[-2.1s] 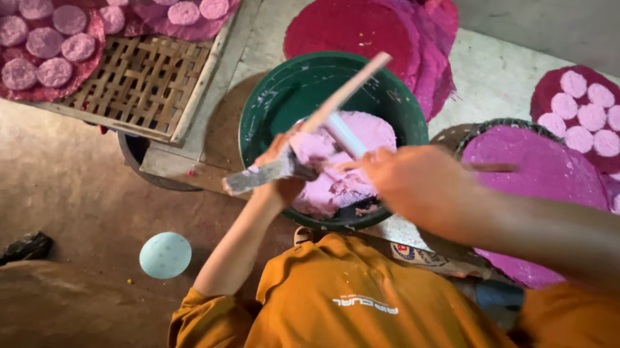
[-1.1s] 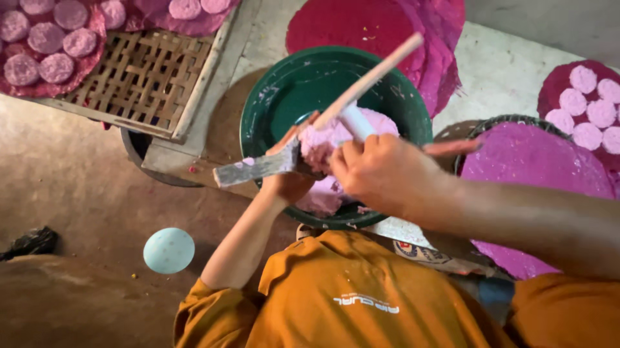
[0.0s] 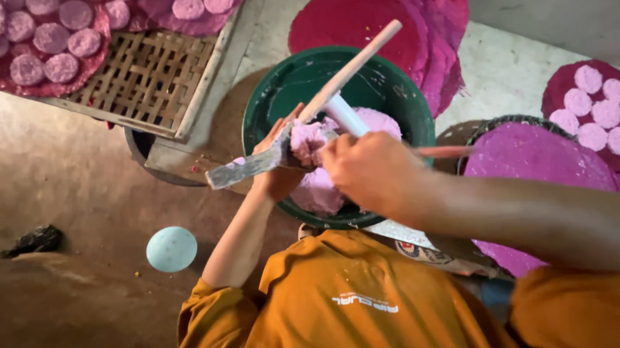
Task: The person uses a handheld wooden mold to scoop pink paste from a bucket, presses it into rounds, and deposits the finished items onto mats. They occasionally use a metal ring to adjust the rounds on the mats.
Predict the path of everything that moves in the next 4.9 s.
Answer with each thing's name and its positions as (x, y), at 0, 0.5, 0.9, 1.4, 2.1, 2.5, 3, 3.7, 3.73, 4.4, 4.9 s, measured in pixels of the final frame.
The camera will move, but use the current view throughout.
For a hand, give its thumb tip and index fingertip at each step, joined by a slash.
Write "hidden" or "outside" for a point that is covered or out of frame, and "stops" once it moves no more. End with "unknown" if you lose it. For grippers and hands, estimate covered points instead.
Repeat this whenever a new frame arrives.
wooden dough press with brass barrel: (302, 140) (274, 118) (280, 111) (225, 81) (478, 250) (545, 238) (574, 240) (530, 224) (530, 223) (527, 219) (532, 208)
long wooden spatula: (397, 153) (329, 140) (337, 133) (329, 168) (327, 192) stops
left hand: (320, 147)/(306, 108) (279, 117)/(260, 94) (285, 110)/(262, 85) (255, 103)/(248, 82) (452, 248)/(455, 231) (519, 259)/(522, 231) (500, 173)/(529, 158) (448, 161)/(463, 164) (450, 159)/(465, 163) (451, 150)/(472, 156) (468, 141)/(486, 148)
right hand: (347, 157)/(338, 139) (351, 159)/(329, 125) (355, 156)/(348, 130) (347, 184)/(337, 162) (573, 316)/outside outside/(598, 219) outside/(572, 277) (572, 233)/(565, 270) (573, 231)/(570, 269) (562, 228)/(551, 262) (563, 221)/(549, 248)

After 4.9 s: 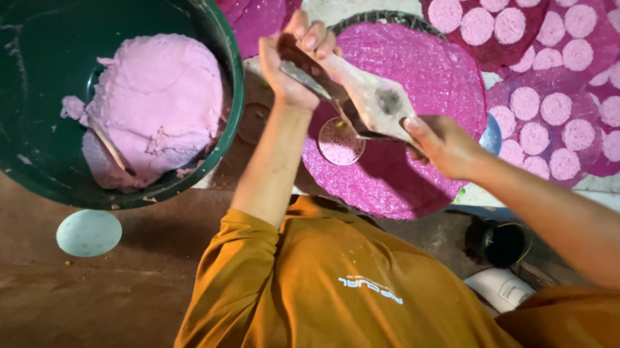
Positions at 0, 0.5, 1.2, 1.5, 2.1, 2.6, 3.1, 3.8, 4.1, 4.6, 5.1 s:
wooden dough press with brass barrel: (372, 110) (465, 92) (416, 98) (383, 75) (373, 66) (374, 77) (376, 61) (504, 122) (512, 136) (517, 139) (521, 142)
pale shaping ring: (341, 141) (347, 136) (350, 94) (350, 94) (350, 94) (350, 94) (350, 94) (356, 95) (358, 91) (353, 93) (355, 87)
left hand: (273, 31)/(298, 38) (348, 168)/(345, 94) (337, 42)/(365, 9) outside/(304, 10) (286, 0)/(301, 19) (289, 4)/(304, 22) outside/(312, 3) (367, 115)/(357, 66) (371, 106)/(374, 69) (363, 101)/(373, 81) (365, 110)/(358, 55)
right hand: (411, 120)/(409, 152) (531, 140)/(450, 121) (478, 113)/(431, 142) (423, 79)/(427, 120) (409, 72)/(417, 95) (408, 81)/(418, 114) (408, 72)/(411, 92) (520, 163)/(471, 149) (524, 179)/(478, 156) (528, 186)/(478, 163) (525, 192)/(478, 165)

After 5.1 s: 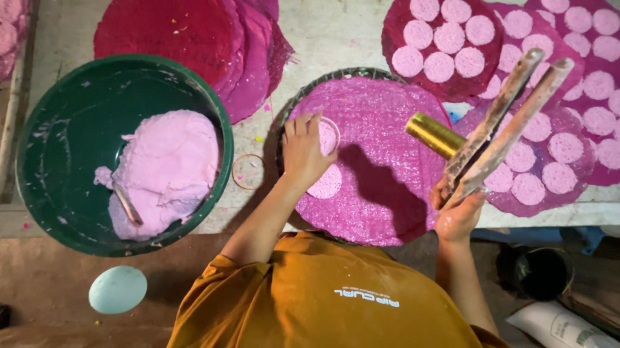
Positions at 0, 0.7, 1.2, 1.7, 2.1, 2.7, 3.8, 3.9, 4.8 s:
wooden dough press with brass barrel: (475, 157) (349, 260) (241, 269) (52, 201) (72, 203) (73, 191) (136, 184) (152, 178) (121, 183)
long wooden spatula: (122, 198) (122, 198) (122, 198) (122, 198) (163, 149) (167, 184) (161, 147) (163, 148) (146, 140)
pale shaping ring: (320, 136) (334, 101) stops
left hand: (336, 153)/(318, 111) (340, 288)/(366, 250) (216, 267)/(226, 248) (90, 212)/(91, 197) (90, 190)/(68, 186) (93, 177)/(61, 174) (150, 179)/(132, 152) (173, 185)/(146, 152) (136, 191)/(73, 143)
right hand: (489, 201)/(447, 184) (381, 235)/(386, 213) (326, 269)/(340, 246) (133, 148)/(128, 125) (194, 148)/(188, 149) (191, 186)/(187, 183) (199, 155)/(187, 150) (185, 176)/(175, 168) (191, 155)/(171, 141)

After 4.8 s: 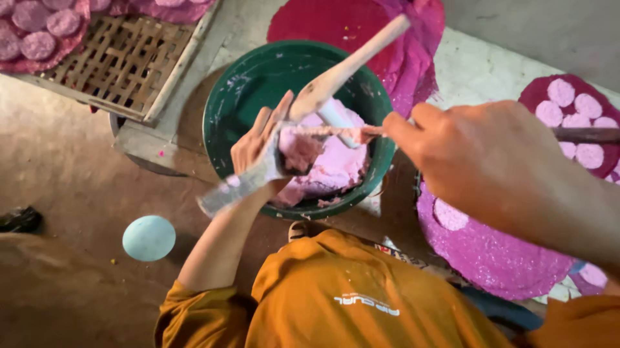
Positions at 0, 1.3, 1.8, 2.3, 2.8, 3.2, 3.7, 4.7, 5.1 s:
wooden dough press with brass barrel: (294, 145) (272, 99) (336, 141) (419, 232) (495, 227) (585, 251) (591, 239) (498, 193) (487, 196)
long wooden spatula: (446, 133) (321, 143) (318, 159) stops
pale shaping ring: (493, 151) (493, 151) (493, 151) (493, 151) (493, 151) (493, 151) (458, 187) (459, 200) (459, 200)
round magenta mesh mat: (498, 224) (498, 224) (498, 224) (498, 224) (498, 224) (456, 214) (517, 201) stops
left hand: (298, 156)/(281, 96) (281, 103)/(260, 76) (322, 185)/(334, 163) (408, 242)/(412, 226) (461, 229)/(480, 205) (400, 145)/(409, 132) (438, 209)/(443, 201) (443, 126)/(458, 126) (429, 133)/(439, 135)
right hand: (440, 156)/(415, 137) (336, 160)/(331, 136) (370, 163)/(374, 123) (485, 287)/(492, 262) (539, 287)/(492, 252) (590, 313)/(543, 273) (603, 303)/(541, 257) (543, 207)/(510, 233) (525, 203)/(520, 246)

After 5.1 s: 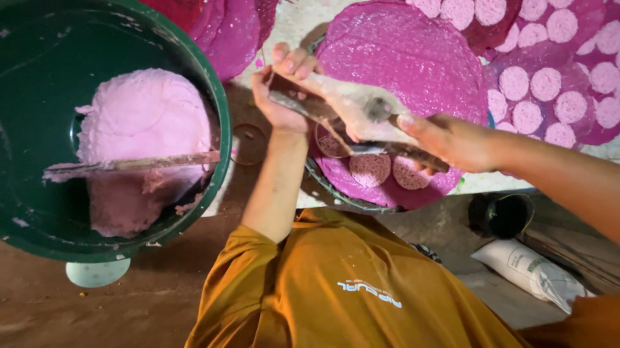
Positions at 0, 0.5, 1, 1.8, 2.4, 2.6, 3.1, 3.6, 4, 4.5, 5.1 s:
wooden dough press with brass barrel: (360, 124) (346, 112) (358, 106) (462, 95) (434, 93) (393, 92) (362, 79) (355, 65) (372, 54) (377, 54) (459, 64)
pale shaping ring: (334, 137) (334, 137) (334, 137) (344, 137) (355, 93) (355, 93) (355, 93) (355, 93) (355, 93) (355, 93) (357, 103)
left hand: (266, 65)/(278, 63) (242, 41)/(263, 44) (263, 35)/(285, 36) (346, 163)/(341, 95) (356, 52)/(361, 22) outside/(334, 4) (255, 11)/(288, 31) outside/(282, 5) outside outside (334, 117)/(346, 95)
right hand: (402, 120)/(416, 164) (386, 120)/(390, 151) (403, 112)/(408, 146) (526, 138)/(451, 126) (478, 116)/(436, 130) (431, 98)/(420, 134) (401, 80)/(415, 118) (391, 72)/(396, 95) (409, 62)/(411, 86) (416, 61)/(415, 94) (485, 109)/(442, 122)

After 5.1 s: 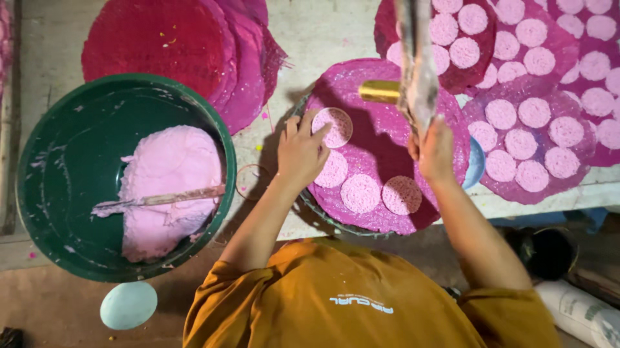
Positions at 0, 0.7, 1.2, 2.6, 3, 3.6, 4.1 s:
wooden dough press with brass barrel: (415, 89) (504, 156) (367, 280) (59, 224) (66, 218) (83, 228) (112, 224)
long wooden spatula: (160, 199) (160, 199) (160, 199) (188, 177) (213, 208) (208, 180) (177, 205)
pale shaping ring: (331, 128) (349, 104) (345, 99) stops
left hand: (321, 144)/(327, 126) (362, 124)/(332, 68) (384, 280)/(399, 259) (83, 211)/(59, 208) (83, 206)/(55, 202) (91, 213)/(30, 190) (136, 221)/(90, 195)
right hand: (443, 120)/(416, 138) (514, 201)/(469, 190) (417, 309)/(428, 257) (191, 201)/(183, 178) (216, 227)/(193, 225) (221, 190)/(217, 182) (163, 225)/(144, 217)

